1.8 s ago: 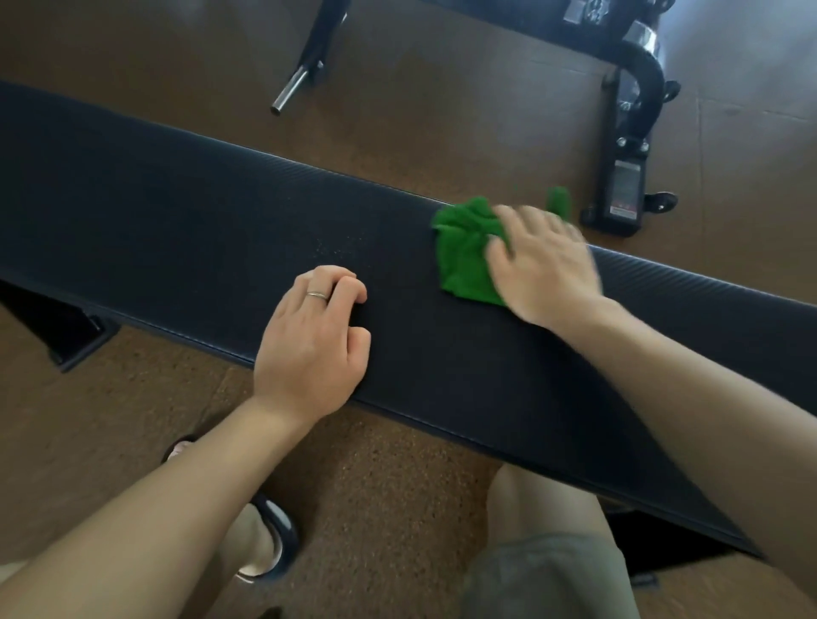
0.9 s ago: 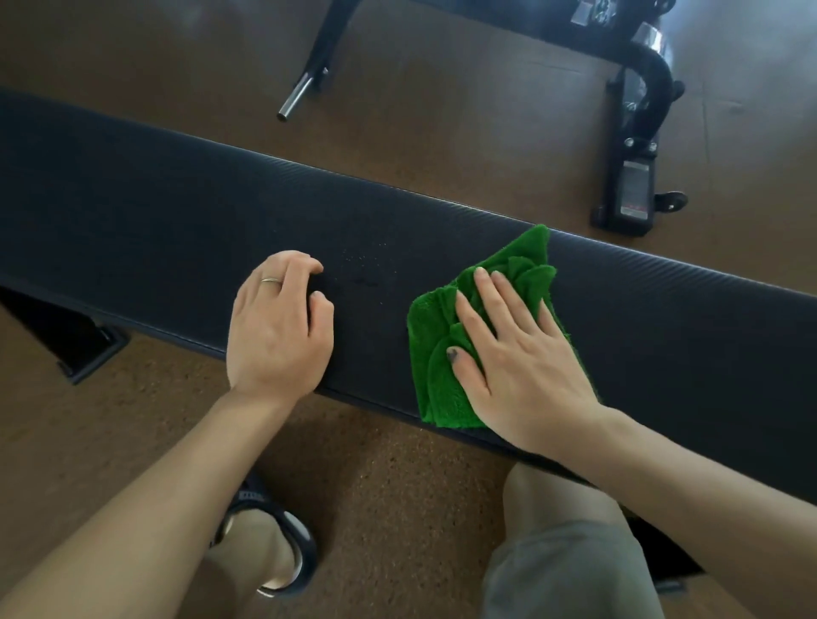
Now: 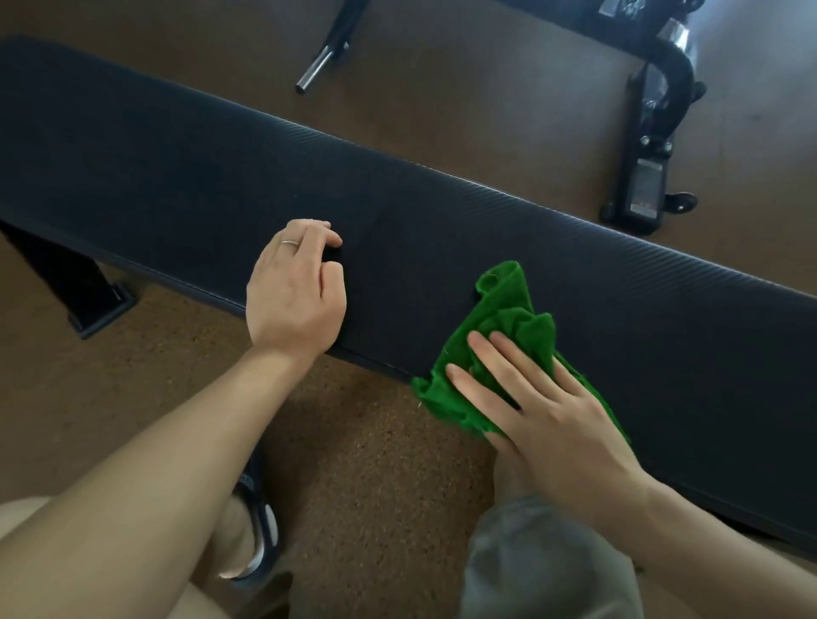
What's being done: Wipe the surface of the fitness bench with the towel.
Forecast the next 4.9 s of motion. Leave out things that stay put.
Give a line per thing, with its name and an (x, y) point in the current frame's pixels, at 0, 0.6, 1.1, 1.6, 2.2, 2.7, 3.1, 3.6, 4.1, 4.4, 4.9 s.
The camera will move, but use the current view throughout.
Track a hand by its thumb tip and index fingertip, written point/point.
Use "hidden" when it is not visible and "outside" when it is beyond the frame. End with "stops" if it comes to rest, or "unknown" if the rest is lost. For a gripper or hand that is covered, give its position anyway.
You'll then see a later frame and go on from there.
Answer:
green towel: (504, 357) (425, 330) (362, 299) (403, 320) (284, 236) (275, 250) (321, 172) (284, 173) (459, 195) (339, 159) (448, 182)
left hand: (320, 261)/(332, 247) (313, 255)/(322, 240) (233, 256)/(243, 225) (234, 259)/(244, 229) (176, 185)/(201, 196) (180, 192)/(205, 198) (182, 195)/(203, 197) (181, 194)/(202, 199) (185, 196)/(203, 203) stops
right hand: (491, 418)/(462, 360) (414, 388)/(389, 322) (320, 348)/(313, 276) (381, 374)/(360, 307) (237, 227)/(263, 187) (229, 240)/(269, 200) (293, 154)/(318, 126) (250, 161)/(268, 130) (453, 164)/(472, 192) (315, 129)/(338, 145) (442, 153)/(458, 188)

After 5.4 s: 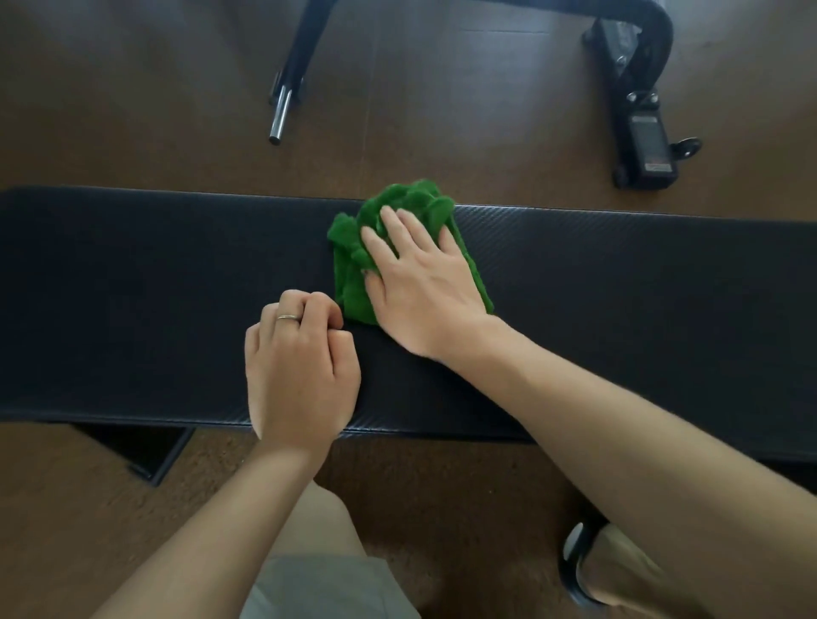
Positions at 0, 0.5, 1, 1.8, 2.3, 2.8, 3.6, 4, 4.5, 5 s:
green towel: (402, 253) (410, 261) (436, 370) (369, 371) (365, 372) (408, 367) (358, 359) (297, 304) (294, 256) (286, 273)
left hand: (323, 331)/(334, 330) (322, 330)/(335, 327) (314, 332)/(332, 330) (181, 320)/(194, 317) (182, 323)/(197, 320) (182, 326)/(197, 323) stops
right hand: (372, 268)/(375, 228) (381, 269)/(385, 223) (419, 434)/(406, 369) (341, 432)/(316, 360) (315, 428)/(301, 345) (387, 435)/(354, 362) (325, 439)/(296, 370) (238, 316)/(239, 259) (250, 250)/(253, 204) (234, 273)/(228, 227)

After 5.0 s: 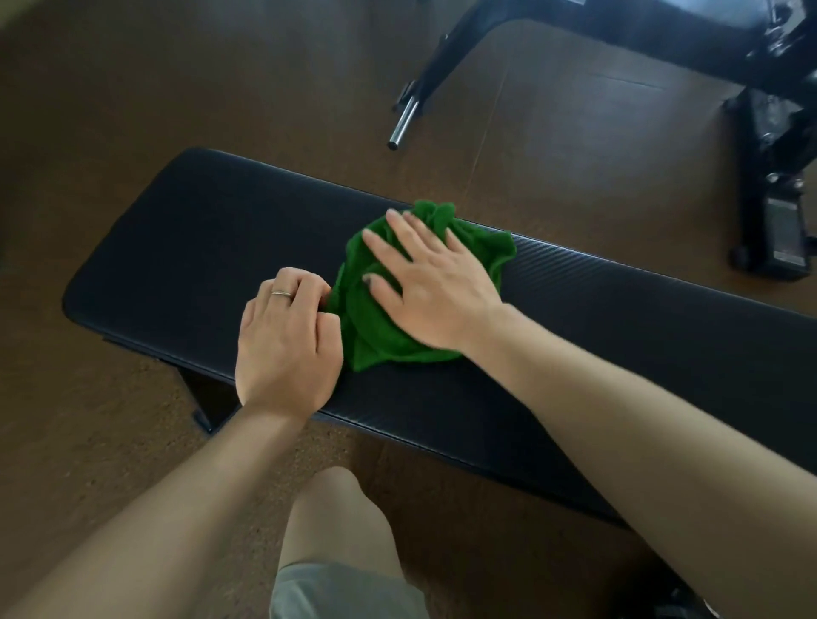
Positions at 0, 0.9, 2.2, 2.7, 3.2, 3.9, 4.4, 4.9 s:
green towel: (415, 283) (427, 249) (425, 316) (434, 300) (545, 307) (456, 356) (416, 303) (256, 315)
left hand: (315, 315)/(325, 313) (316, 317)/(324, 316) (315, 313)/(326, 316) (312, 314)/(324, 319) (307, 313)/(318, 321) (298, 304)/(317, 308) (192, 296)/(206, 275) (92, 277)/(90, 236)
right hand: (372, 272)/(371, 226) (390, 224)/(417, 198) (361, 306)/(375, 250) (381, 292)/(376, 243) (498, 286)/(516, 238) (374, 343)/(405, 281) (365, 279)/(413, 224) (184, 321)/(228, 254)

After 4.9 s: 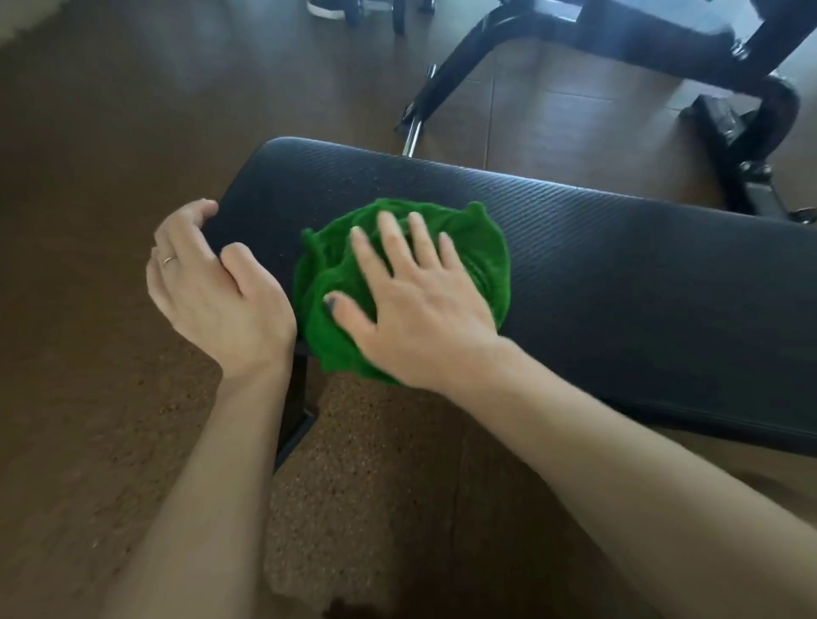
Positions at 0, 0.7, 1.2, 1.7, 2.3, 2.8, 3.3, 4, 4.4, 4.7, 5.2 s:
green towel: (401, 286) (377, 298) (394, 306) (273, 283) (315, 287) (340, 307) (262, 225) (346, 178) (245, 221) (294, 170) (420, 187)
left hand: (225, 255)/(214, 212) (174, 281)/(186, 256) (154, 276)/(188, 249) (117, 282)/(187, 252) (158, 285)/(182, 255) (148, 290)/(173, 251) (166, 284)/(198, 268) (166, 279)/(178, 248) (170, 288)/(187, 258) (166, 293)/(183, 255) (164, 282)/(175, 252)
right hand: (334, 295)/(359, 226) (322, 348)/(308, 265) (349, 353)/(331, 271) (231, 330)/(204, 254) (269, 321)/(256, 252) (303, 358)/(277, 287) (198, 239)/(199, 194) (316, 164)/(323, 135) (178, 229)/(189, 220) (264, 143)/(275, 126) (378, 157)/(414, 153)

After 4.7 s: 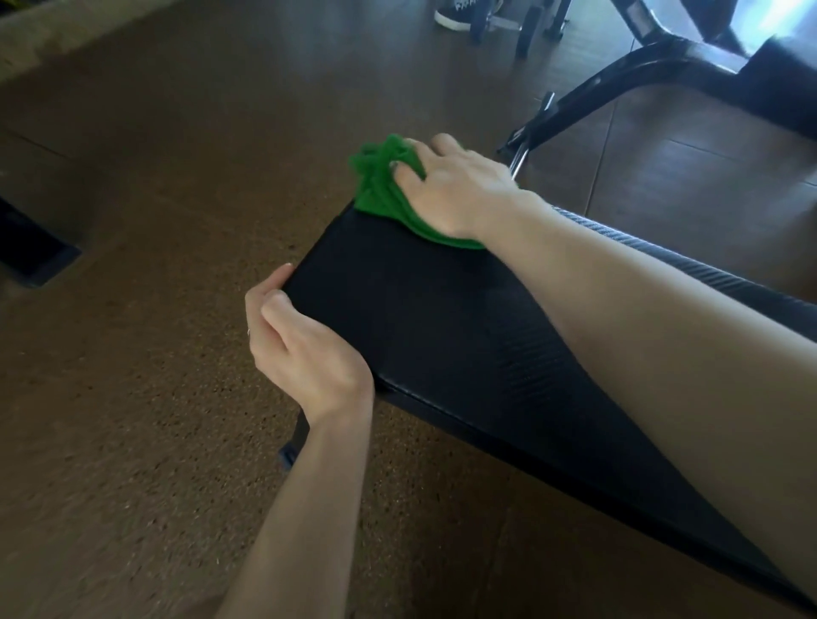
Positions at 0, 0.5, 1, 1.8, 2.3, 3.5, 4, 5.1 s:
green towel: (415, 191) (547, 237) (541, 269) (577, 255) (373, 212) (462, 195) (521, 224) (359, 265)
left hand: (269, 306)/(293, 268) (272, 298)/(287, 264) (279, 301)/(296, 267) (280, 298)/(292, 263) (272, 289)/(293, 270) (250, 279)/(287, 254) (252, 271)/(302, 251) (203, 270)/(253, 257)
right hand: (396, 161)/(406, 142) (514, 198)/(547, 198) (515, 260)/(533, 213) (541, 223)/(547, 194) (295, 222)/(316, 248) (457, 158)/(466, 168) (473, 194)/(519, 178) (282, 301)/(266, 251)

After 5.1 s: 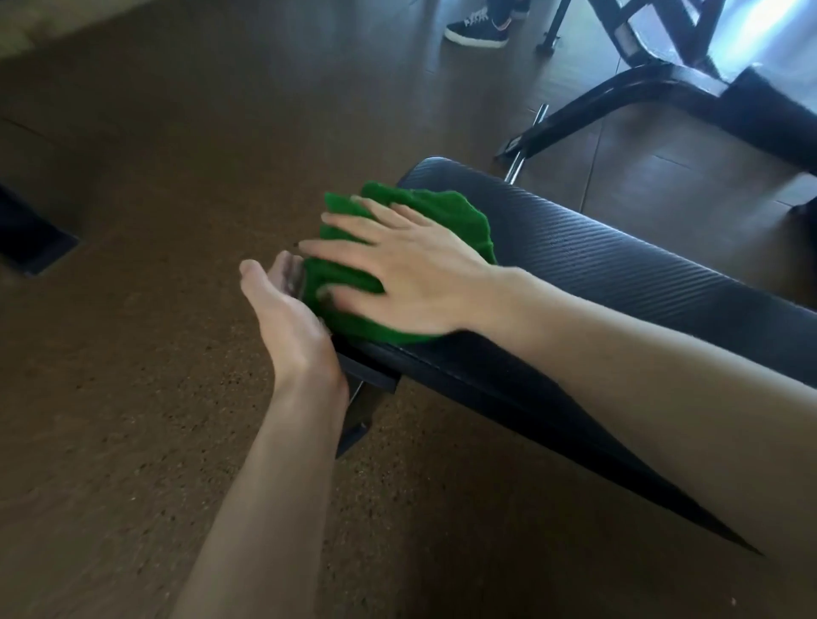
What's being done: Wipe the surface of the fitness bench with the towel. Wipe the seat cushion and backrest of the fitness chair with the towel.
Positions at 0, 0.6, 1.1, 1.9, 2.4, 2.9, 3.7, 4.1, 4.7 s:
green towel: (398, 258) (631, 298) (408, 277) (766, 320) hidden hidden hidden outside outside
left hand: (254, 257)/(291, 248) (299, 263)/(318, 246) (297, 259)/(360, 244) (584, 183)/(523, 167) unknown
right hand: (329, 289)/(308, 242) (599, 286)/(605, 244) (348, 299)/(325, 249) (794, 234)/(716, 260) unknown

